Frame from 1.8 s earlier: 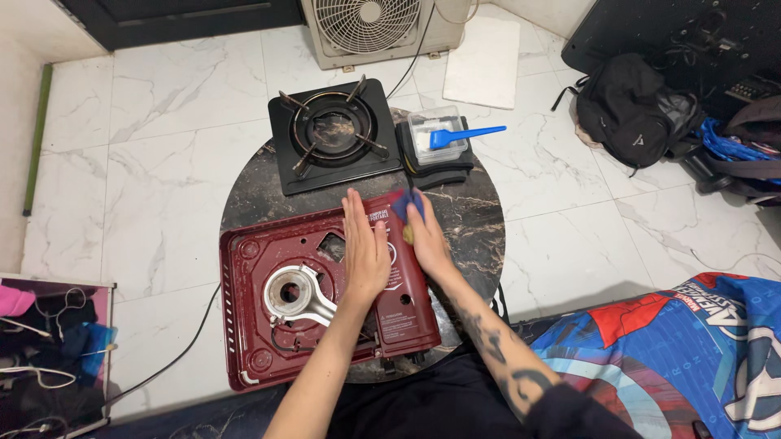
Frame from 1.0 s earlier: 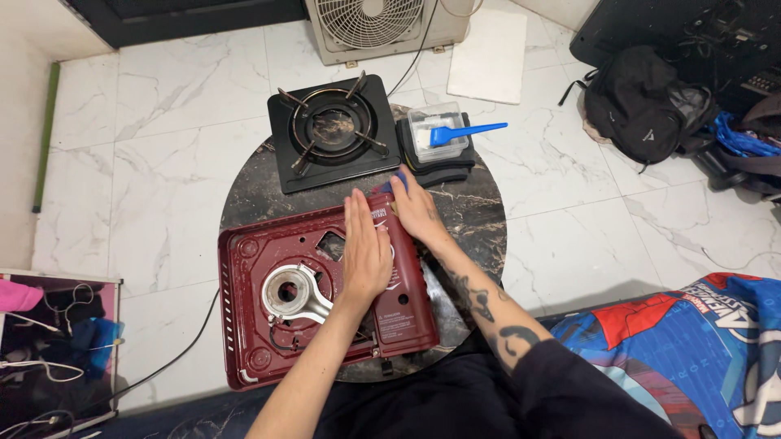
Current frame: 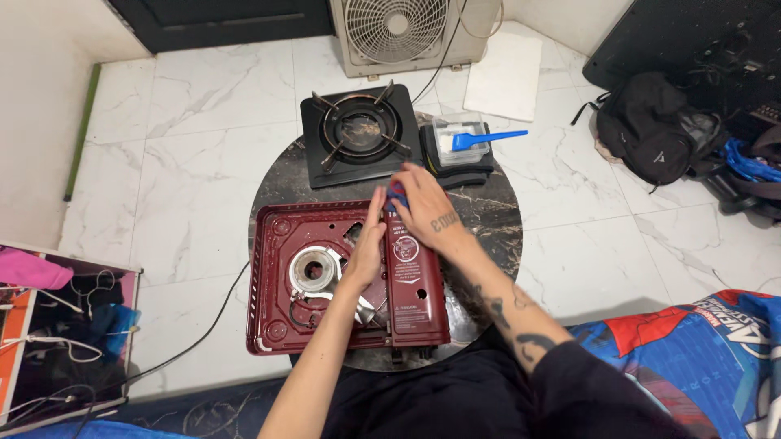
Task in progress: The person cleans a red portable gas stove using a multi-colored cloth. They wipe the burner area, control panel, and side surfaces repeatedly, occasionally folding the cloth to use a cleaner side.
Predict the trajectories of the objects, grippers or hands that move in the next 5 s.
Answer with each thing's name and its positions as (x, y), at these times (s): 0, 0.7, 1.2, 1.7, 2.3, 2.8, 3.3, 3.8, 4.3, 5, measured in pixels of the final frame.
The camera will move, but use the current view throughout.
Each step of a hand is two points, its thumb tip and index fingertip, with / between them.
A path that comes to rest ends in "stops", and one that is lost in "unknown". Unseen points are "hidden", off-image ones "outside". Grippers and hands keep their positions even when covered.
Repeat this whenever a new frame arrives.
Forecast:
multi-colored striped cloth: (397, 195) (388, 222) (394, 279) (402, 205) (439, 311) (449, 230) (434, 208) (431, 187) (431, 145) (446, 260)
left hand: (381, 225)/(378, 189) (361, 214)/(360, 180) (366, 216)/(363, 180) (379, 224)/(370, 185) (389, 223)/(380, 186) (392, 224)/(386, 196) (392, 229)/(387, 200) (396, 234)/(391, 202) (404, 239)/(399, 208) (398, 205)/(398, 184)
right hand: (393, 200)/(396, 174) (399, 268)/(376, 255) (406, 330)/(383, 309) (398, 211)/(392, 193) (435, 317)/(440, 289) (444, 223)/(448, 211) (422, 190)/(417, 184) (420, 176)/(414, 176) (424, 134)/(420, 126) (418, 277)/(438, 227)

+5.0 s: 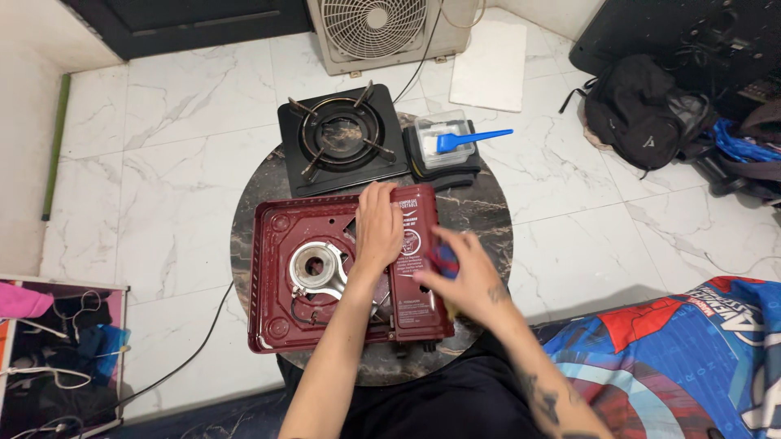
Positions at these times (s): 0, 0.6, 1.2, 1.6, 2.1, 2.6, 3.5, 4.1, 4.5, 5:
red portable gas stove: (349, 268) (353, 268) (372, 273) (381, 270) (372, 269) stops
multi-colored striped cloth: (445, 260) (465, 294) (561, 260) (480, 231) (407, 204) (399, 217) (442, 227) (416, 195) (394, 168) (403, 185)
left hand: (394, 205)/(394, 184) (411, 192)/(408, 170) (480, 192)/(479, 182) (391, 180)/(393, 168) (386, 202)/(386, 184) (388, 202)/(391, 180) (397, 199)/(395, 172) (383, 224)/(381, 175) (347, 219)/(356, 179) (356, 232)/(343, 157)
right hand: (417, 279)/(436, 226) (439, 304)/(454, 247) (573, 244)/(563, 229) (468, 233)/(486, 199) (418, 215)/(411, 201) (419, 233)/(402, 220) (450, 207)/(451, 194) (470, 151)/(446, 139) (454, 92)/(446, 102) (441, 90)/(426, 83)

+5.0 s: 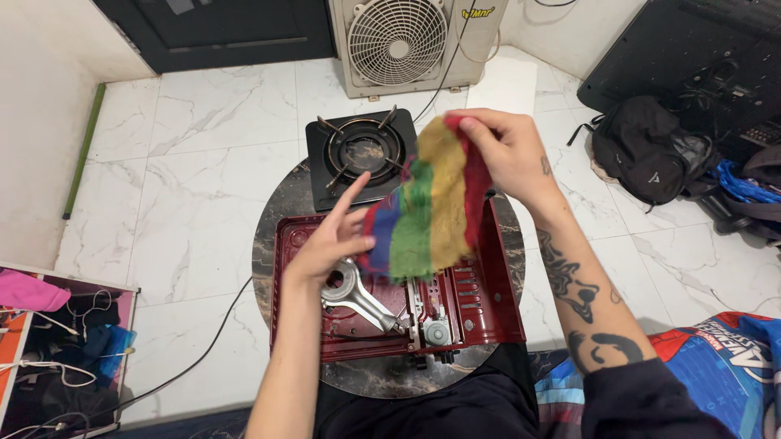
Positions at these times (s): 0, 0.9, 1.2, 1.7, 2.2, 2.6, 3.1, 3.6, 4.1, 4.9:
multi-colored striped cloth: (425, 205) (410, 171) (409, 161) (406, 183) (431, 179) (437, 195) (417, 217) (442, 200) (427, 202) (406, 218)
left hand: (376, 247)/(368, 176) (320, 159)/(318, 132) (310, 159)/(307, 160) (351, 197)/(307, 132) (349, 176)/(355, 157) (341, 211)/(347, 208) (342, 199)/(334, 153) (295, 185)/(309, 179) (318, 183)/(313, 190) (327, 198)/(360, 201)
right hand: (467, 120)/(453, 113) (490, 149)/(493, 102) (516, 133)/(514, 127) (474, 176)/(510, 110) (499, 142)/(505, 127) (511, 140)/(510, 142) (496, 154)/(487, 150) (563, 180)/(567, 159) (514, 185)/(516, 153) (482, 183)/(444, 196)

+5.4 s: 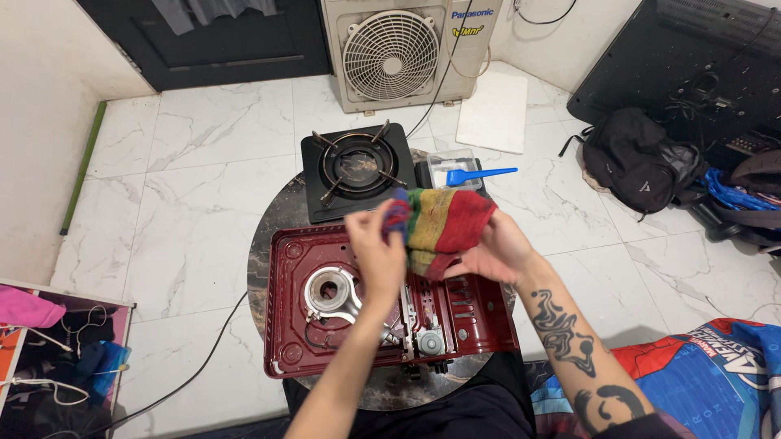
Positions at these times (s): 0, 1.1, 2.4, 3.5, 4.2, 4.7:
multi-colored striped cloth: (437, 228) (429, 243) (441, 250) (426, 298) (414, 246) (413, 244)
left hand: (393, 229)/(387, 202) (399, 235)/(421, 219) (440, 240)/(446, 229) (399, 228)/(401, 221) stops
right hand: (476, 199)/(431, 209) (439, 246)/(448, 203) (460, 222)/(437, 221) (425, 281)/(416, 270) (414, 248)/(424, 241) (410, 245)/(424, 246)

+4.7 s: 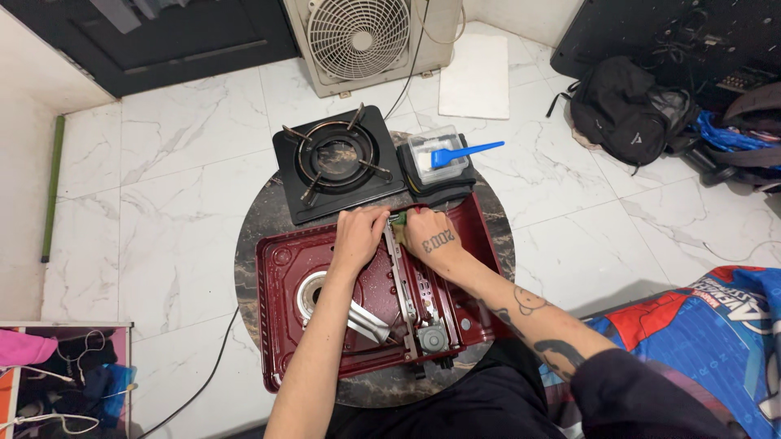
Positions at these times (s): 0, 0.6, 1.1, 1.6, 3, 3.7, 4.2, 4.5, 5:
multi-colored striped cloth: (400, 227) (410, 246) (407, 228) (407, 236) (407, 219) (404, 233) (410, 246) (405, 223) (405, 220)
right hand: (398, 228)/(412, 227) (405, 233)/(413, 226) (410, 240)/(404, 227) (410, 225)/(415, 223) (410, 239)/(394, 222) (404, 223)/(411, 223) (408, 224)/(406, 219) (412, 241)/(398, 224) (415, 242)/(395, 226)

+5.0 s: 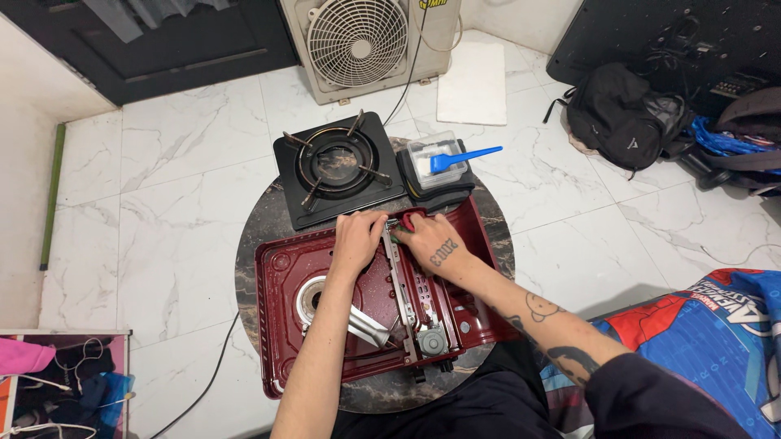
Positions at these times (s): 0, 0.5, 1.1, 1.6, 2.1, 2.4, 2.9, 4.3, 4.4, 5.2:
multi-colored striped cloth: (406, 224) (426, 252) (435, 231) (419, 234) (403, 228) (412, 222) (415, 224) (406, 274) (417, 300) (418, 306)
right hand: (416, 246)/(396, 231) (416, 246)/(421, 219) (430, 236)/(435, 225) (418, 247)/(419, 230) (414, 240)/(416, 230) (419, 230)/(419, 220) (422, 230)/(422, 220) (423, 278)/(408, 273) (436, 305)/(418, 304) (440, 311)/(424, 314)

